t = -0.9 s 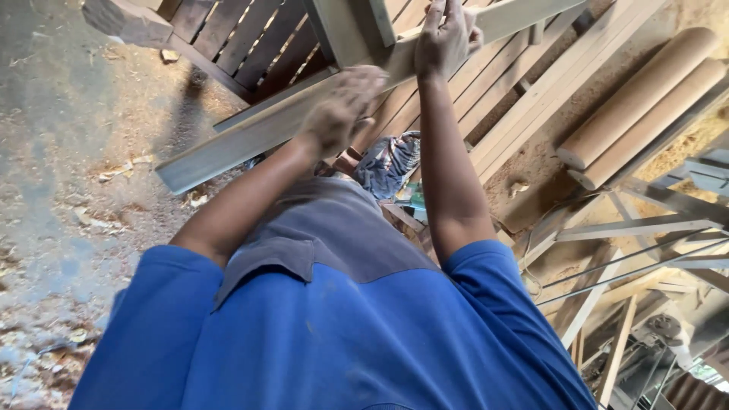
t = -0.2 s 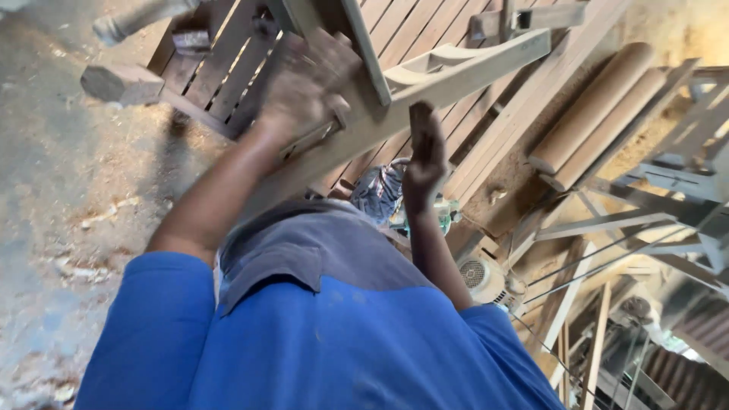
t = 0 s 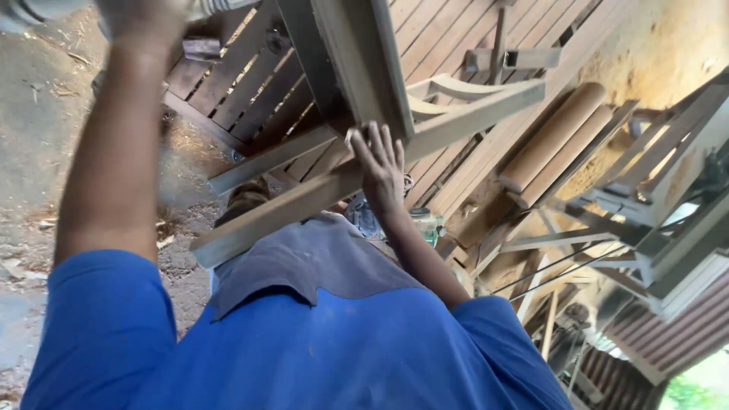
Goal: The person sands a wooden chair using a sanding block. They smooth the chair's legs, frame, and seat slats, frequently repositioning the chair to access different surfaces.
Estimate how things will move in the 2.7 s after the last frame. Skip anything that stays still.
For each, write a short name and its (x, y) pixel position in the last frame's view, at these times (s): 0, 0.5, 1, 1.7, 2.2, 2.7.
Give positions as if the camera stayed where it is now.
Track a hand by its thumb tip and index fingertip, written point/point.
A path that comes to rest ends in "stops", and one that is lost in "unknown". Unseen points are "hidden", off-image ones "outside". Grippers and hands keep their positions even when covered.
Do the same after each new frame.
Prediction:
wooden chair: (347, 74) (318, 47) (323, 83) (346, 107) (327, 89) (311, 66)
small sanding block: (355, 139) (328, 27) (334, 50) (354, 89) (160, 0) outside
right hand: (372, 149)/(358, 128) (324, 48)/(320, 9) (330, 69)/(336, 29) (346, 105)/(359, 76) (183, 32)/outside outside

